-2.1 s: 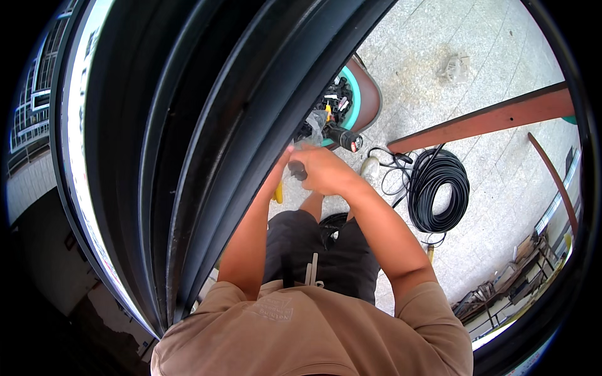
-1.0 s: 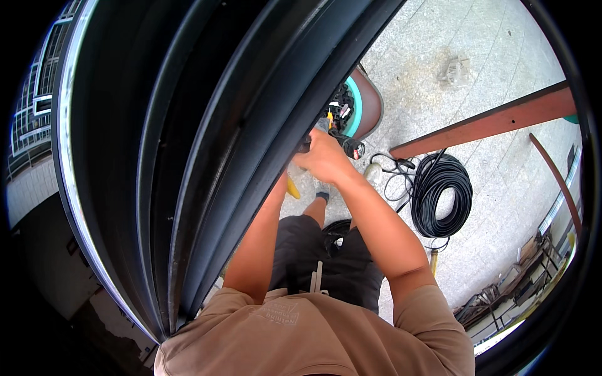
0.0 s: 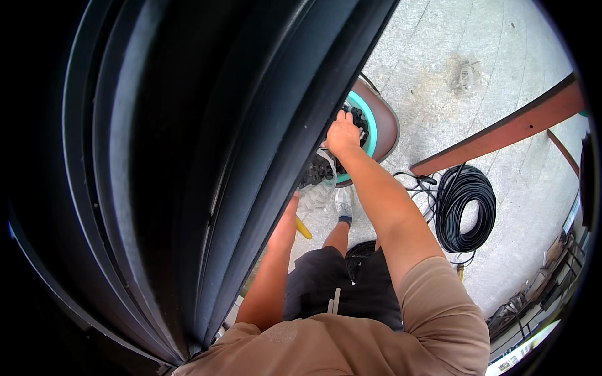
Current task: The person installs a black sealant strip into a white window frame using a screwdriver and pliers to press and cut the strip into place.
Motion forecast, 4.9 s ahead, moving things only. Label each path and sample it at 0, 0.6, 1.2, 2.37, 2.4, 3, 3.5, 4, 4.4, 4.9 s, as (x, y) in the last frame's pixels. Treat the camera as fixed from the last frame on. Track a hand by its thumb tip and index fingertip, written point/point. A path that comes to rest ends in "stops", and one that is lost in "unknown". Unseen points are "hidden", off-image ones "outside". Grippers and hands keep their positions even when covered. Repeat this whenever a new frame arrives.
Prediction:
yellow-handled pliers: (300, 225) (302, 229) (303, 217) (292, 210) (292, 210) (289, 207) (304, 222) (299, 217) (290, 205) (290, 207)
small black plastic pieces: hidden hidden hidden hidden hidden hidden hidden (355, 102) (348, 106) (342, 114)
right hand: (332, 139)/(330, 122) (336, 113)/(337, 108) (309, 185)/(305, 165) (331, 128)/(333, 125) (331, 128)/(332, 125) (340, 110)/(340, 109) (350, 126)/(350, 121) (352, 109)/(353, 102) (353, 120)/(352, 117) (344, 128)/(343, 125)

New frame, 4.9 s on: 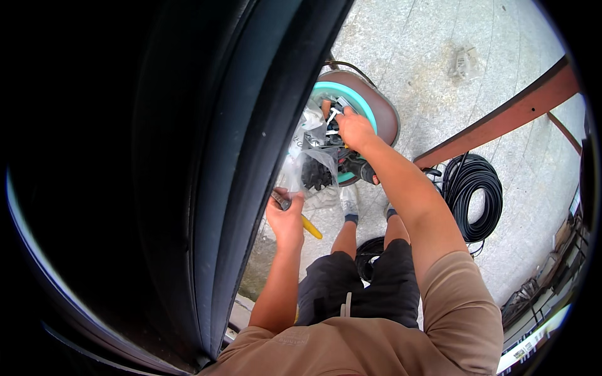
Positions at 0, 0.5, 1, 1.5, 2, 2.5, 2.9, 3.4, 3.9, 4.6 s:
yellow-handled pliers: (293, 211) (289, 205) (283, 203) (280, 211) (281, 194) (294, 141) (325, 151) (358, 202) (489, 249) hidden
clear plastic bag of black parts: (315, 174) (312, 169) (303, 165) (358, 152) (435, 136) (422, 97) (415, 98) stops
small black plastic pieces: (340, 112) (347, 136) hidden hidden hidden hidden hidden hidden hidden hidden
left hand: (300, 193)/(286, 192) (291, 186)/(278, 184) (292, 188)/(278, 185) (291, 192)/(274, 188) (291, 177)/(277, 172) (309, 154)/(292, 131) (331, 167)/(323, 139) (376, 191)/(364, 176) (515, 266)/(503, 213) unknown
right hand: (343, 126)/(342, 122) (339, 145)/(342, 129) (308, 190)/(301, 169) (401, 180)/(402, 173) (452, 125)/(453, 124) (432, 114)/(432, 114) (401, 174)/(401, 172) (401, 190)/(393, 197) (463, 262)/(457, 247) (514, 363)/(534, 331)

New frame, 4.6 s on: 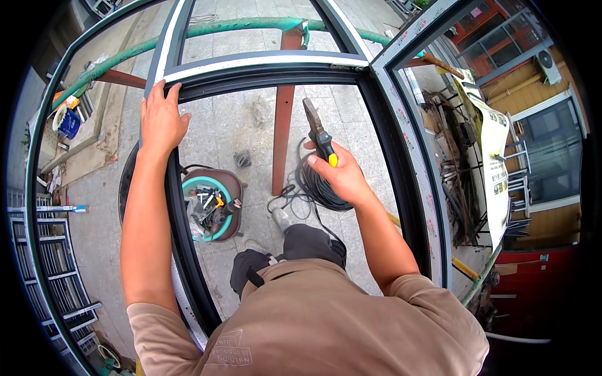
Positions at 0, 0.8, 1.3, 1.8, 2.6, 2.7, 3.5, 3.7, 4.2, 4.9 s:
yellow-handled pliers: (321, 137) (287, 129) (284, 140) (278, 132) (290, 80) (288, 80) (297, 74) (303, 73) (309, 74) (286, 85)
left hand: (182, 111)/(175, 85) (193, 103)/(191, 73) (267, 161)/(273, 139) (260, 164)/(267, 132) (216, 77)/(224, 54) (218, 77)/(224, 53) (215, 77)/(222, 54) (216, 76)/(222, 54) (217, 74)/(222, 52) (244, 118)/(259, 77)
right hand: (308, 160)/(307, 150) (290, 156)/(292, 132) (295, 131)/(299, 111) (260, 130)/(277, 101) (270, 114)/(258, 103) (269, 116)/(256, 105) (262, 104)/(266, 94) (264, 106)/(269, 94) (270, 108)/(276, 98) (253, 96)/(278, 77)

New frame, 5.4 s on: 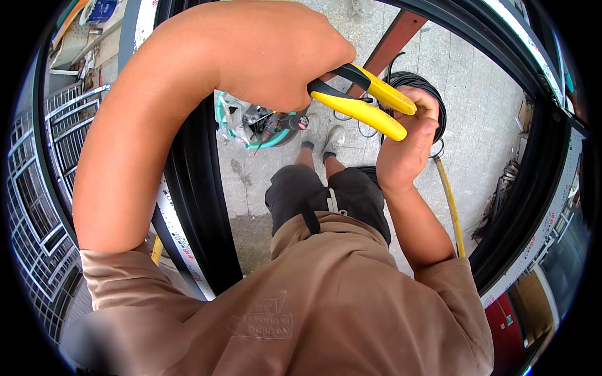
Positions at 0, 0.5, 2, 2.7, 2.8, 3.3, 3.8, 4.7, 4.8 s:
yellow-handled pliers: (353, 94) (353, 57) (349, 57) hidden hidden hidden hidden hidden hidden
yellow T-handle hex screwdriver: hidden hidden (436, 154) (547, 135) (546, 129) (542, 130) (545, 129) (551, 132) (552, 132)
left hand: (294, 83)/(321, 64) (305, 68)/(305, 48) (327, 74)/(341, 46) unknown
right hand: (423, 119)/(393, 91) (279, 114)/(278, 114) (463, 151)/(441, 140) (537, 131)/(543, 118) (539, 127)/(543, 113) (544, 138)/(542, 122) (545, 137)/(544, 127) (556, 154)/(549, 130) (557, 155)/(550, 131)

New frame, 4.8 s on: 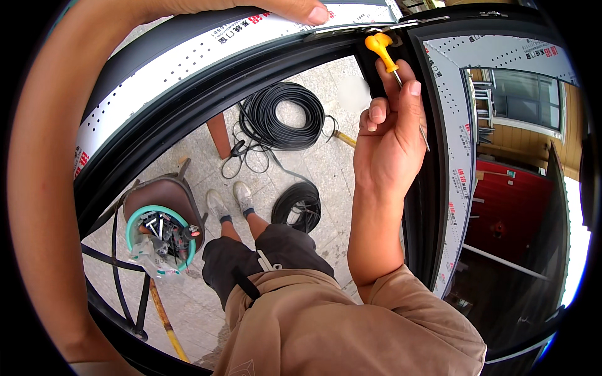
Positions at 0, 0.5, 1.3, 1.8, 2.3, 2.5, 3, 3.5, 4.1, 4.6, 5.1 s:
yellow T-handle hex screwdriver: (392, 70) (396, 68) (387, 65) (380, 70) (387, 66) (373, 68) (365, 69) (349, 69) (355, 61) stops
left hand: (317, 42)/outside (314, 42)/outside (306, 34)/outside (302, 30)/outside (300, 31)/outside (313, 31)/outside (285, 25)/outside (268, 25)/outside (306, 34)/outside (284, 39)/outside (277, 36)/outside
right hand: (421, 86)/(396, 61) (421, 86)/(400, 61) (402, 76)/(393, 58) (410, 92)/(383, 63) (414, 90)/(390, 57) (400, 92)/(377, 59) (395, 101)/(369, 67) (373, 95)/(343, 69) (364, 80)/(361, 65) (358, 76)/(354, 66) (354, 71)/(354, 65)

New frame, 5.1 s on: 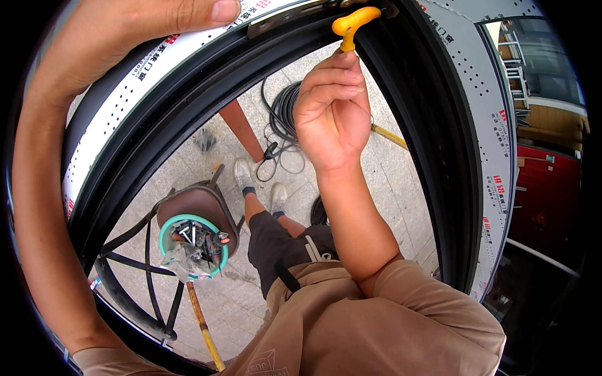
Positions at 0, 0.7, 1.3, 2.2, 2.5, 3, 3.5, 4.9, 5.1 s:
yellow T-handle hex screwdriver: (349, 44) (344, 39) (344, 35) (367, 49) (383, 54) (390, 49) (393, 47) (316, 162) (308, 169)
left hand: (232, 41)/(196, 1) (217, 39)/(184, 3) (211, 40)/(178, 7) (236, 37)/outside (248, 36)/outside (257, 31)/outside (267, 26)/outside (220, 44)/outside (225, 36)/outside
right hand: (356, 59)/(352, 51) (349, 56)/(349, 50) (348, 54)/(352, 42) (380, 90)/(372, 62) (428, 122)/(395, 70) (447, 124)/(415, 62) (459, 124)/(415, 63) (339, 182)/(319, 163) (323, 193)/(310, 176)

